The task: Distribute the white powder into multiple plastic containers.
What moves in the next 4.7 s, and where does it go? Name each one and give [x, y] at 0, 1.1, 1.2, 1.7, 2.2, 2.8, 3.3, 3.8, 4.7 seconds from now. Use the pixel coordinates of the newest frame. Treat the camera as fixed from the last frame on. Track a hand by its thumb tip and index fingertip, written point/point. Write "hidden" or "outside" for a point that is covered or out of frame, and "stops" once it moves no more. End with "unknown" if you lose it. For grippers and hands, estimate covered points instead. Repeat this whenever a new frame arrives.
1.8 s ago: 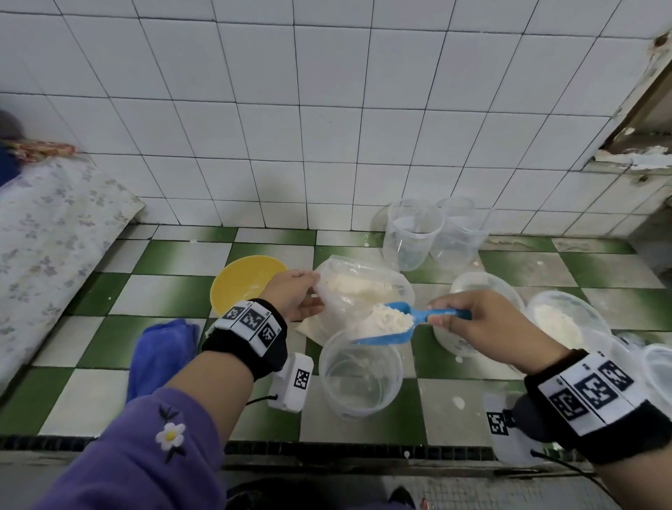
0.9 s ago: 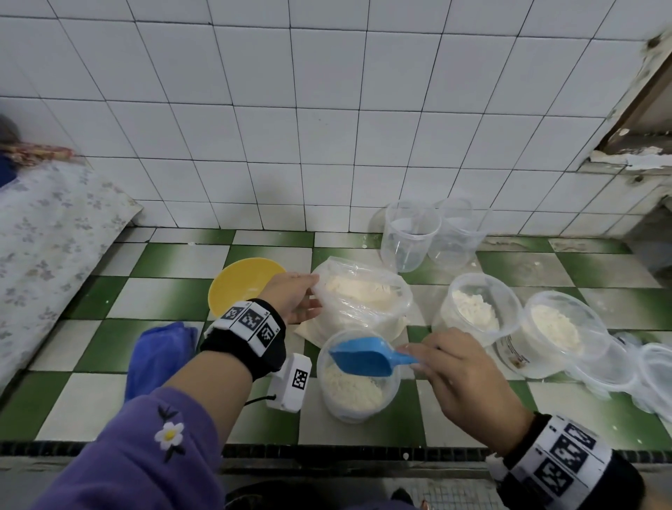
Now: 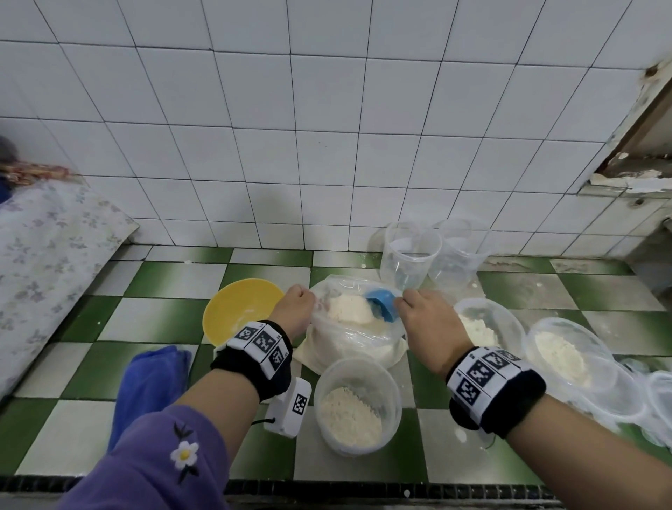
blue plastic scoop: [384, 305] [382, 319] [386, 318] [402, 315] [401, 378] [374, 388] [403, 312] [376, 310] [376, 318]
left hand: [308, 300]/[316, 305] [319, 296]/[319, 305] [318, 297]/[318, 304] [316, 300]/[318, 303] [316, 303]/[317, 304] [315, 305]/[317, 305] [323, 300]/[320, 310] stops
right hand: [413, 336]/[401, 320] [403, 324]/[393, 321] [409, 322]/[400, 319] [436, 319]/[422, 315] [429, 377]/[414, 373] [427, 401]/[395, 390] [435, 316]/[423, 314] [398, 317]/[386, 308] [400, 321]/[386, 316]

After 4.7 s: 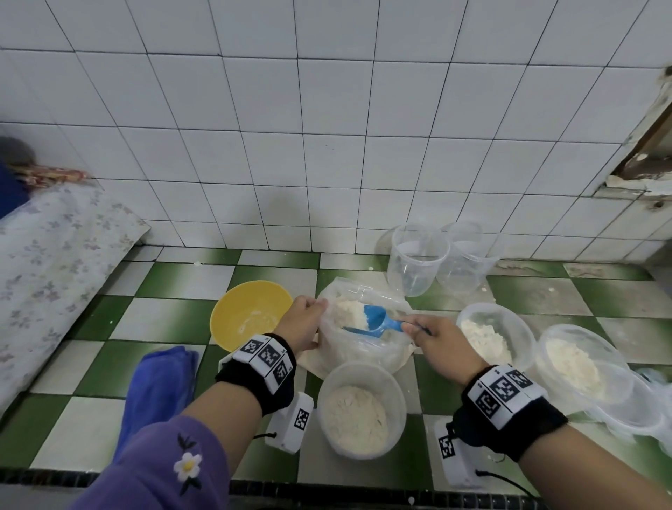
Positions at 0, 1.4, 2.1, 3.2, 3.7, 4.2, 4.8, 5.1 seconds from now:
blue plastic scoop: [381, 322] [382, 397] [393, 318] [386, 323] [407, 334] [391, 389] [396, 378] [408, 321]
left hand: [325, 302]/[324, 312] [322, 312]/[319, 321] [326, 317]/[324, 329] [327, 310]/[323, 319] [323, 308]/[321, 321] [322, 309]/[321, 322] [321, 310]/[320, 321] [328, 322]/[330, 332]
right hand: [405, 326]/[392, 320] [445, 411]/[407, 399] [416, 323]/[399, 316] [413, 328]/[399, 326] [449, 330]/[430, 336] [437, 407]/[401, 396] [457, 392]/[427, 375] [447, 329]/[428, 314]

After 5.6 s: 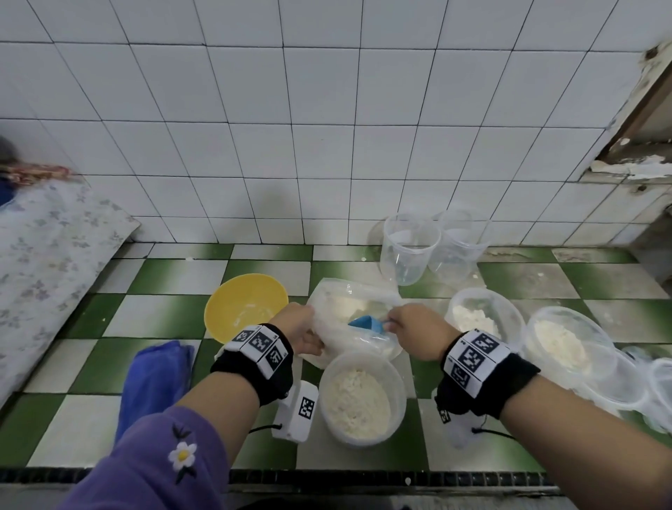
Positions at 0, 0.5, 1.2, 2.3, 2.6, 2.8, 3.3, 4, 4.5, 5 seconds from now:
blue plastic scoop: [369, 324] [376, 320] [401, 312] [370, 391] [377, 400] [393, 362] [382, 321] [373, 328] [380, 315] [409, 327]
left hand: [319, 321]/[323, 327] [320, 302]/[321, 317] [319, 308]/[316, 310] [322, 310]/[316, 310] [323, 310]/[313, 309] [318, 310]/[316, 311] [322, 325]/[332, 333] [325, 316]/[336, 323] [321, 310]/[331, 319] [317, 314]/[329, 319]
right hand: [389, 327]/[387, 331] [393, 319]/[391, 333] [440, 310]/[421, 312] [411, 405]/[390, 401] [428, 412]/[397, 406] [453, 374]/[424, 359] [404, 318]/[394, 318] [390, 326]/[397, 351] [415, 317]/[402, 329] [457, 325]/[442, 340]

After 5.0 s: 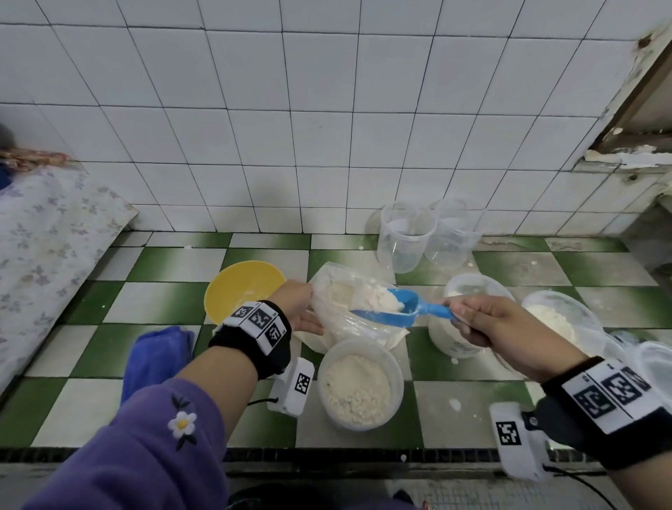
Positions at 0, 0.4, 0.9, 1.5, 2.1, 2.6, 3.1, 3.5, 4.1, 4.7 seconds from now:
blue plastic scoop: [405, 308] [394, 359] [383, 359] [380, 309] [369, 308] [401, 301] [381, 369] [402, 318] [384, 316] [382, 316]
clear plastic container: [360, 384] [360, 384] [360, 384] [360, 384] [360, 384] [360, 384] [360, 384] [360, 384] [360, 384] [376, 396]
left hand: [316, 298]/[327, 304] [313, 301]/[325, 305] [313, 300]/[321, 304] [317, 301]/[326, 308] [317, 302]/[326, 309] [314, 301]/[323, 308] [313, 303]/[322, 309] [313, 304]/[323, 309] [314, 299]/[318, 303] [319, 278]/[322, 283]
right hand: [452, 306]/[437, 320] [431, 376]/[400, 362] [456, 370]/[418, 360] [415, 318]/[393, 304] [394, 308]/[395, 328] [445, 306]/[429, 316] [447, 372]/[411, 362] [449, 335]/[431, 322] [404, 333]/[421, 311] [409, 405]/[392, 379]

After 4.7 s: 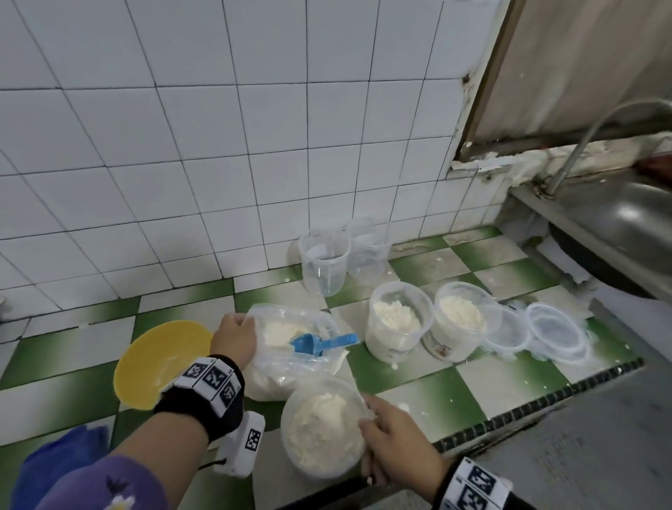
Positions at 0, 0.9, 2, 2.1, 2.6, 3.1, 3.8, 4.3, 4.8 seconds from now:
plastic bag of white powder: [291, 350] [294, 353] [291, 349] [290, 348] [292, 347] [287, 333] [292, 346] [283, 338] [284, 338]
clear plastic container: [326, 429] [446, 353] [421, 326] stops
clear plastic container: [324, 262] [324, 262] [324, 258] [324, 259] [322, 239] [313, 400] [289, 440] stops
left hand: [248, 322]/[252, 327] [252, 319]/[254, 322] [252, 314]/[253, 323] [253, 313]/[253, 323] [254, 322]/[247, 327] [239, 332]/[242, 341] [257, 353]/[252, 360] [245, 343]/[246, 350] [234, 353]/[242, 350]
right hand: [361, 425]/[339, 405] [481, 362]/[470, 356] [318, 252]/[330, 274] [325, 256]/[323, 265] [352, 237]/[346, 223] [346, 365]/[318, 354] [333, 357]/[335, 371] [325, 337]/[323, 339] [337, 329]/[333, 330]

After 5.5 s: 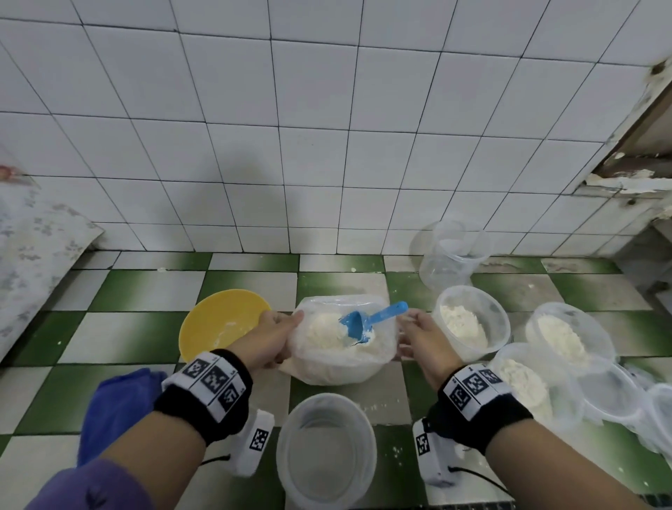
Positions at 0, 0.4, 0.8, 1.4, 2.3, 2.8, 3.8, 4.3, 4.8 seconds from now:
blue plastic scoop: [370, 321] [370, 321] [370, 321] [370, 321] [370, 321] [370, 321] [369, 341] [367, 338] [357, 339]
clear plastic container: [327, 451] [327, 451] [327, 451] [327, 451] [327, 451] [327, 451] [338, 450] [348, 416] [354, 419]
left hand: [302, 312]/[295, 327] [306, 300]/[311, 315] [309, 285]/[311, 303] [330, 278]/[316, 316] [295, 349]/[301, 351] [296, 342]/[303, 353] [311, 431]/[310, 433] [318, 405]/[318, 408] [323, 395]/[286, 351]
right hand: [401, 322]/[393, 320] [383, 309]/[374, 314] [375, 297]/[369, 306] [375, 286]/[372, 319] [390, 355]/[374, 349] [394, 331]/[403, 309] [385, 350]/[380, 342] [400, 342]/[383, 327] [380, 337]/[365, 331]

